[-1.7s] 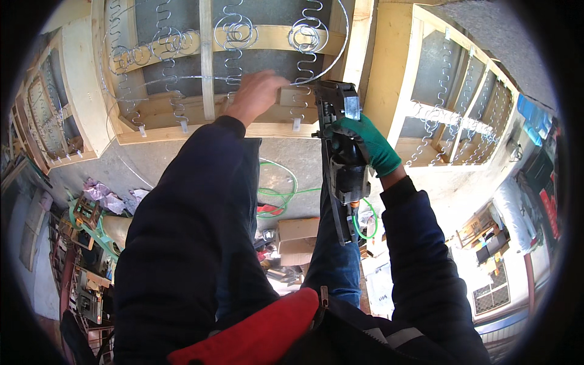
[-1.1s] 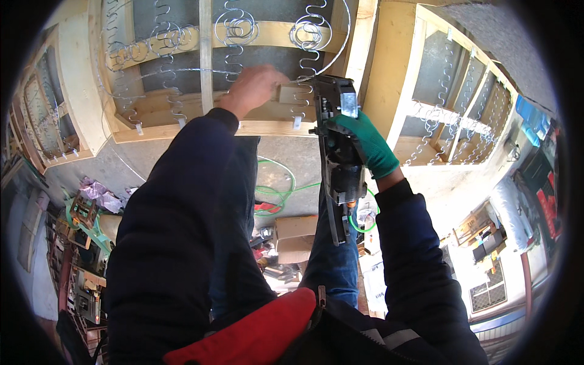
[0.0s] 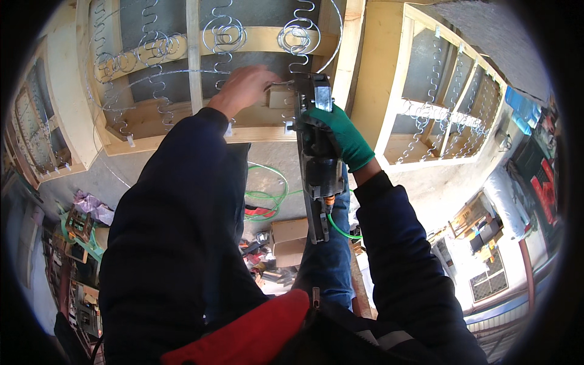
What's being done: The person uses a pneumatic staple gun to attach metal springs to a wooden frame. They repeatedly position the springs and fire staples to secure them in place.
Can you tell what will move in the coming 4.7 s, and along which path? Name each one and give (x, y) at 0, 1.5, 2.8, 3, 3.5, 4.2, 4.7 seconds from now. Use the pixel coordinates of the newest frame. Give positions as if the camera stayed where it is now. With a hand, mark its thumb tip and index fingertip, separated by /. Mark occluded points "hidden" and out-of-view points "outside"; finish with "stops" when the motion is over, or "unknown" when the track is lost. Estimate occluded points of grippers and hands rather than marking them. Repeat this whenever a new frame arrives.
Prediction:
black pneumatic staple gun: (318, 146) (346, 148) (273, 177) (246, 172) (229, 160) (236, 162) (228, 163)
long silver border wire: (219, 72) (233, 97) (182, 97) (184, 91) (184, 94) (181, 95) (178, 88)
left hand: (260, 84)/(276, 81) (225, 99)/(226, 97) (143, 111)/(141, 112) (143, 102)/(140, 106) (145, 105)/(138, 110) (145, 107)/(139, 110) (146, 98)/(140, 103)
right hand: (308, 110)/(304, 111) (343, 101)/(336, 103) (262, 165)/(266, 155) (238, 153)/(241, 147) (222, 128)/(223, 126) (235, 131)/(231, 132) (223, 126)/(223, 132)

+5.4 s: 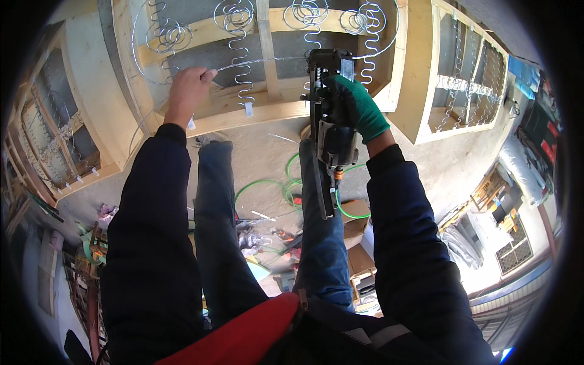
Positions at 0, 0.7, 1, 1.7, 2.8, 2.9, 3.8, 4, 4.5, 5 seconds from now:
black pneumatic staple gun: (333, 120) (331, 122) (297, 130) (269, 127) (259, 158) (257, 158) (216, 139) stops
long silver border wire: (251, 61) (249, 65) (228, 72) (226, 72) (210, 73) (204, 75) (206, 82) (208, 79) (205, 80) (186, 91)
left hand: (215, 71)/(203, 79) (205, 80)/(201, 82) (180, 95)/(179, 101) (182, 92)/(178, 97) (158, 101)/(155, 106) (152, 103)/(150, 108) (160, 94)/(158, 98) (160, 93)/(159, 97) (159, 91)/(157, 96) (133, 115)/(133, 122)
right hand: (332, 77)/(322, 83) (319, 97)/(315, 94) (279, 119)/(273, 108) (257, 88)/(254, 95) (230, 131)/(232, 125) (231, 134)/(234, 127) (207, 108)/(209, 108) (202, 107)/(207, 108) (199, 104)/(202, 108) (203, 111)/(206, 109)

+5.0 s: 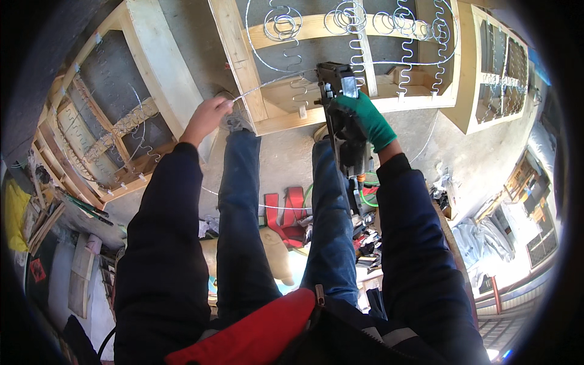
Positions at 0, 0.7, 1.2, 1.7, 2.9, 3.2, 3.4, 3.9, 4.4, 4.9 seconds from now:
black pneumatic staple gun: (344, 126) (311, 138) (282, 131) (277, 131) (346, 125) (401, 83) (390, 68) (377, 55) (387, 61) (387, 61)
long silver border wire: (266, 85) (240, 76) (236, 72) (240, 55) (241, 72) (240, 65) stops
left hand: (231, 103)/(227, 110) (194, 91)/(187, 99) (194, 80)/(186, 87) (193, 52)/(185, 58) (180, 90)/(176, 83) (179, 172)/(178, 169) (207, 218)/(206, 218) (236, 227)/(238, 226) (238, 251)/(239, 251) (138, 214)/(133, 217)
right hand: (337, 100)/(332, 99) (315, 104)/(308, 113) (286, 92)/(280, 101) (282, 76)/(277, 84) (337, 107)/(336, 104) (384, 50)/(398, 48) (372, 35)/(392, 35) (358, 36)/(378, 29) (400, 79)/(397, 77) (311, 163)/(315, 154)

